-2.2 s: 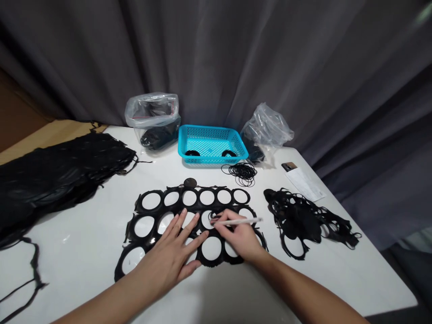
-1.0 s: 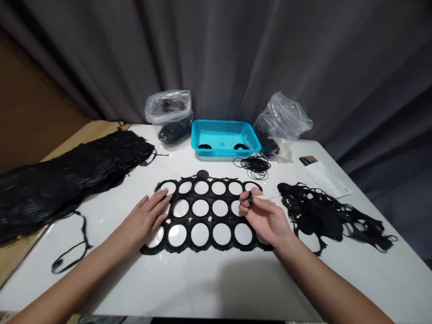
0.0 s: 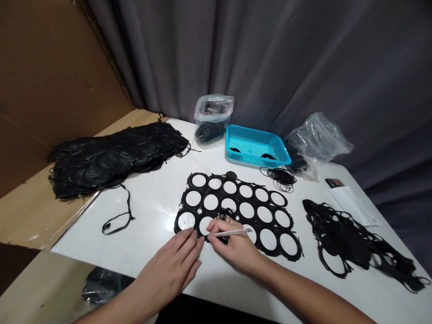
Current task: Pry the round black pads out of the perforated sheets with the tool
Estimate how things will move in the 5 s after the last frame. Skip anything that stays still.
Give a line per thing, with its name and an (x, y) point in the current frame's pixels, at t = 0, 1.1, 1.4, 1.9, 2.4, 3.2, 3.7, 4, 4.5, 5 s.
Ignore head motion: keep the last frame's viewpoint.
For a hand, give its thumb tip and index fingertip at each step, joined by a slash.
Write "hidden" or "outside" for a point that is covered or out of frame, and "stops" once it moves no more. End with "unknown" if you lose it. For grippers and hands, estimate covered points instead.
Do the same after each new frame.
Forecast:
white pen-like pry tool: (229, 233) (210, 224) (208, 229) (212, 210) (247, 233) (308, 220) (305, 192) (305, 192) (303, 194) (300, 135)
bunch of thin black rubber rings: (225, 217) (203, 219) (202, 219) (203, 193) (228, 261) (270, 221) (268, 197) (268, 197) (268, 198) (269, 142)
left hand: (199, 259)/(206, 240) (180, 262)/(191, 248) (179, 263)/(191, 249) (182, 261)/(192, 248) (201, 271)/(219, 227) (273, 217)/(274, 196) (273, 188)/(268, 177) (272, 188)/(268, 179) (270, 187)/(267, 181) (235, 215)/(250, 200)
right hand: (211, 235)/(214, 241) (193, 231)/(190, 236) (190, 233)/(189, 240) (206, 200)/(202, 204) (228, 253)/(232, 249) (288, 231)/(290, 232) (286, 195)/(287, 198) (288, 194)/(289, 198) (287, 197)/(289, 201) (273, 137)/(280, 140)

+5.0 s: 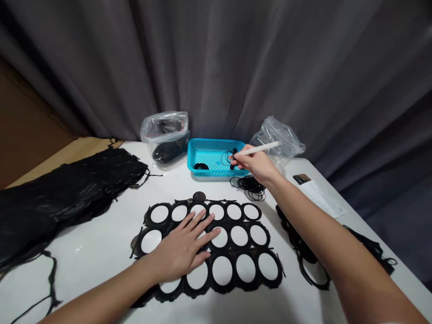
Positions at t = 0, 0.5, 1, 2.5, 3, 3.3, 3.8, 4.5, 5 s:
white pen-like pry tool: (257, 149) (202, 154) hidden (275, 211) (261, 226) (306, 188) (285, 235) (283, 250) (318, 223)
bunch of thin black rubber rings: (231, 159) (199, 167) hidden (205, 163) stops
bunch of thin black rubber rings: hidden hidden hidden hidden hidden (286, 189) (262, 227) (261, 229) (289, 219)
left hand: (208, 253)/(222, 231) (209, 259)/(221, 234) (209, 256)/(221, 233) (246, 239)/(251, 218) (246, 240)/(251, 218) (248, 240)/(251, 218) (251, 268)/(261, 244) (248, 266)/(261, 244) (251, 278)/(266, 257)
right hand: (232, 155)/(240, 157) (197, 170)/(199, 168) unknown

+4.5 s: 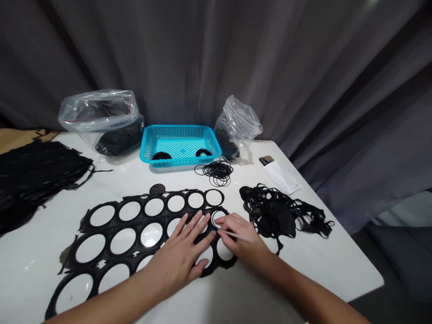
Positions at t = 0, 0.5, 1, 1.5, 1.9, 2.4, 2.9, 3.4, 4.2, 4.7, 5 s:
white pen-like pry tool: (238, 236) (269, 206) (255, 259) (253, 262) (259, 268) (277, 200) (253, 214) (226, 244) (223, 309) (221, 219) (218, 226)
bunch of thin black rubber rings: (219, 219) (244, 205) (229, 247) (228, 247) (236, 234) (247, 208) (229, 215) (219, 230) (207, 258) (206, 227) (209, 228)
left hand: (206, 257)/(218, 233) (207, 269)/(222, 246) (205, 286)/(226, 264) (204, 285)/(227, 264) (202, 285)/(225, 265) (204, 284)/(226, 264) (205, 279)/(222, 256) (187, 296)/(205, 274) (182, 299)/(205, 278) (191, 281)/(199, 247) (190, 272)/(199, 244)
right hand: (221, 233)/(218, 236) (249, 203)/(249, 208) (233, 259)/(237, 269) (231, 258)/(233, 268) (243, 241)/(238, 244) (258, 202)/(266, 207) (239, 215)/(245, 216) (211, 251)/(219, 253) (211, 274)/(202, 279) (206, 227)/(206, 231) (202, 234)/(202, 239)

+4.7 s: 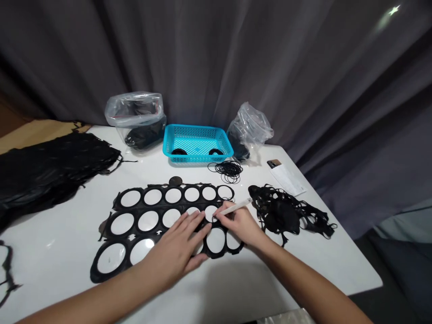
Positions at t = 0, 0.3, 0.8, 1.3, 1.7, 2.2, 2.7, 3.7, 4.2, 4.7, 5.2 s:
white pen-like pry tool: (234, 208) (230, 214) (230, 218) (249, 178) (235, 180) (226, 183) (227, 191) (225, 192) (224, 193) (226, 194) (249, 169)
bunch of thin black rubber rings: (219, 214) (222, 216) (222, 219) (237, 184) (219, 191) (207, 199) (209, 197) (210, 191) (210, 192) (209, 193) (235, 171)
left hand: (205, 258)/(213, 230) (204, 251)/(212, 228) (202, 251)/(212, 228) (202, 252)/(212, 229) (204, 231)/(207, 208) (201, 210)/(204, 190) (203, 192)/(209, 184) (201, 222)/(206, 205) stops
right hand: (220, 214)/(219, 218) (216, 220)/(215, 224) (214, 223)/(214, 227) (237, 181)/(240, 186) (217, 188)/(224, 191) (208, 194)/(215, 197) (217, 197)/(223, 199) (209, 199)/(212, 202) (209, 199)/(212, 203) (210, 199)/(214, 203) (232, 170)/(232, 175)

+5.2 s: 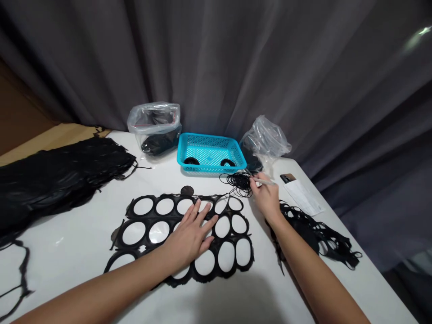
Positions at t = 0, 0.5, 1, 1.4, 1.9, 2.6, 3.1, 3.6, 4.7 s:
white pen-like pry tool: (265, 182) (239, 184) (217, 204) (218, 206) (246, 170) (220, 228) (213, 257) (230, 217) (260, 213)
bunch of thin black rubber rings: (250, 183) (225, 187) (206, 205) (203, 208) (234, 170) (201, 227) (201, 231) (214, 219) (246, 208)
left hand: (210, 235)/(218, 217) (212, 237)/(218, 218) (197, 243)/(201, 221) (197, 242)/(202, 221) (195, 243)/(201, 222) (189, 270)/(202, 246) (188, 269)/(201, 247) (187, 277)/(200, 256) (178, 303)/(200, 284)
right hand: (246, 182)/(247, 187) (232, 185)/(236, 184) (202, 212)/(202, 214) (203, 213)/(204, 217) (232, 172)/(231, 178) (205, 237)/(208, 243) (204, 246)/(201, 250) (213, 224)/(222, 226) (242, 215)/(243, 224)

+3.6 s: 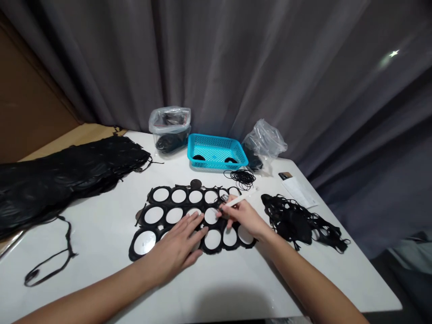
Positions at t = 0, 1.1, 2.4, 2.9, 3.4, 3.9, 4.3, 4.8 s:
white pen-like pry tool: (236, 201) (260, 198) (204, 275) (244, 196) (229, 208) (227, 197) (210, 215) (202, 246)
bunch of thin black rubber rings: (222, 202) (249, 195) (192, 242) (225, 197) (203, 218) (210, 203) (197, 216) (194, 217)
left hand: (199, 250)/(209, 234) (192, 271)/(210, 255) (175, 280)/(188, 261) (176, 274)/(189, 255) (203, 222)/(208, 194) (187, 227)/(191, 218) (179, 247)/(190, 230) (178, 247)/(191, 230)
right hand: (222, 205)/(229, 209) (245, 200)/(246, 208) (192, 262)/(187, 267) (226, 199)/(233, 203) (206, 225)/(219, 223) (209, 204)/(216, 206) (196, 224)/(199, 227) (197, 225)/(195, 230)

